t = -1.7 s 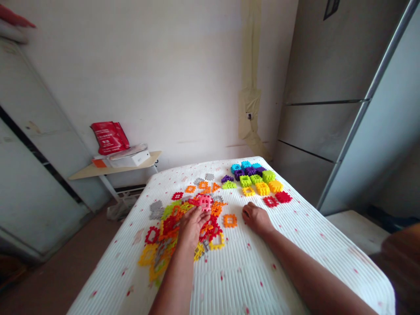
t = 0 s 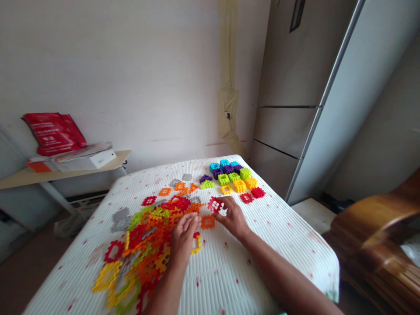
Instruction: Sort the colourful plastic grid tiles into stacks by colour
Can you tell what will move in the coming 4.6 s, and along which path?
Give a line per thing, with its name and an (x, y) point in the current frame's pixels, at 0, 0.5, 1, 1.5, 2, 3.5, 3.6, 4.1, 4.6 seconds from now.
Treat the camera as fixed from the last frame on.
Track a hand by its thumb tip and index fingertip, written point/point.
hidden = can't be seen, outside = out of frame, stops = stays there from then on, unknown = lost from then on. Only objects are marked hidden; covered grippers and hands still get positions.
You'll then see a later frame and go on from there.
red square grid tile: (215, 206) (246, 197) (246, 197) (246, 197) (246, 197) (246, 197) (246, 197) hidden hidden
red square grid tile: hidden hidden hidden hidden (183, 203) (204, 212) (205, 213) (246, 194) (246, 196)
left hand: (198, 216)/(196, 216) (197, 217)/(197, 219) (196, 217)/(196, 219) (189, 216)/(191, 217) (185, 208)/(184, 207) (204, 216)/(200, 220) (206, 217)/(202, 220) (200, 215)/(198, 215) (197, 216)/(196, 215)
right hand: (216, 214)/(216, 200) (244, 199)/(249, 195) (244, 199)/(249, 198) (238, 198)/(241, 196) (220, 214)/(222, 216) (205, 224)/(208, 211) (206, 223)/(207, 211) (246, 198)/(250, 195) (247, 200)/(250, 199)

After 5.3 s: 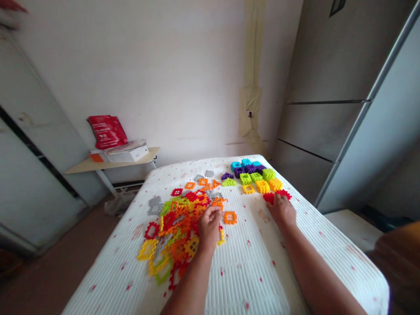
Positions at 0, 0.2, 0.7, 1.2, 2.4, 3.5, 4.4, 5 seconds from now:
red square grid tile: hidden hidden hidden (192, 194) (230, 205) (270, 196) stops
left hand: (221, 210)/(220, 210) (218, 210)/(218, 209) (189, 194)/(187, 194) (191, 193)/(191, 194) (226, 211)/(224, 211) (220, 210)/(218, 208) (196, 192)/(199, 190) unknown
right hand: (269, 201)/(274, 200) (267, 198)/(271, 196) (246, 210)/(247, 214) (247, 210)/(247, 214) (233, 214)/(233, 204) (270, 200)/(275, 199) (253, 205)/(252, 202) (246, 214)/(245, 216)

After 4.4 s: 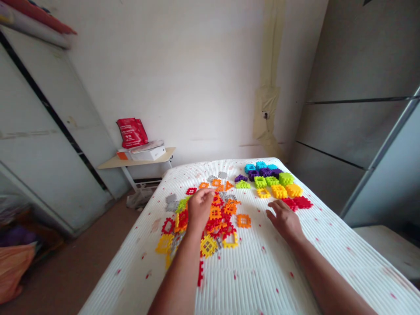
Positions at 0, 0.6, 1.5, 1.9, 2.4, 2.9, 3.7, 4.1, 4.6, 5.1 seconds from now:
red square grid tile: (191, 191) (199, 194) (214, 199) (230, 213) (236, 214) (247, 210) (287, 201) stops
right hand: (270, 209)/(268, 207) (262, 218)/(260, 221) (262, 219)/(260, 220) (255, 216)/(253, 215) (245, 223)/(246, 210) (249, 218)/(249, 207) (287, 204)/(292, 201) (286, 205)/(292, 203) (285, 203)/(292, 199) (265, 210)/(264, 210)

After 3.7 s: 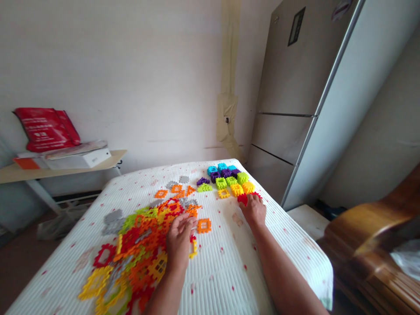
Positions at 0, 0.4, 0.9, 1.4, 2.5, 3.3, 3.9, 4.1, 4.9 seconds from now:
red square grid tile: hidden hidden hidden hidden (173, 220) (198, 224) (215, 205) (243, 196) (243, 198)
left hand: (191, 218)/(188, 216) (191, 218)/(189, 216) (191, 219)/(190, 217) (150, 229)/(154, 223) (180, 227)/(171, 210) (194, 221)/(194, 214) (194, 220)/(189, 212) stops
right hand: (242, 202)/(247, 198) (242, 202)/(247, 200) (241, 201)/(247, 196) (224, 211)/(223, 211) (215, 216)/(212, 215) (206, 227)/(200, 216) (216, 214)/(217, 200) (241, 201)/(244, 192) (243, 201)/(247, 197)

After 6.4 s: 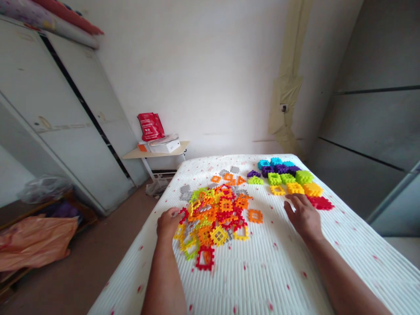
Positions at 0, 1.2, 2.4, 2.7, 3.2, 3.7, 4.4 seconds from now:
red square grid tile: hidden hidden (234, 198) (240, 199) (252, 209) (301, 192) (307, 200)
left hand: (181, 213)/(179, 210) (236, 208)/(233, 201) (231, 198)/(224, 198) (238, 200)/(232, 194) (246, 203)/(241, 207) (247, 203)/(240, 200) (246, 202)/(239, 200)
right hand: (287, 201)/(285, 197) (276, 207)/(270, 205) (264, 211)/(260, 206) (256, 216)/(253, 204) (251, 218)/(252, 203) (299, 198)/(301, 192) (307, 203)/(311, 201)

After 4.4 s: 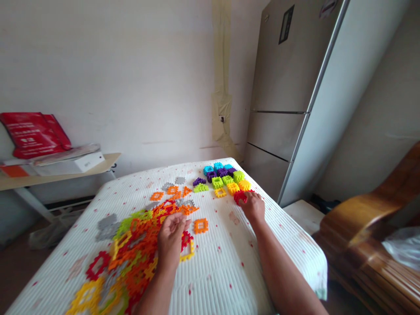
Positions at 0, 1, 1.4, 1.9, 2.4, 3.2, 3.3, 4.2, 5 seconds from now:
red open square frame tile: hidden hidden hidden hidden hidden hidden hidden (191, 218) (224, 211)
left hand: (186, 217)/(181, 216) (186, 217)/(181, 216) (181, 218)/(179, 217) (154, 225)/(157, 221) (163, 227)/(162, 218) (159, 227)/(161, 224) (158, 224)/(160, 221) (190, 225)/(191, 222) (185, 225)/(189, 223)
right hand: (241, 199)/(244, 196) (241, 200)/(246, 195) (238, 200)/(246, 195) (228, 201)/(228, 197) (220, 207)/(219, 205) (213, 216)/(211, 219) (213, 216)/(212, 219) (200, 227)/(196, 223) (230, 210)/(226, 211)

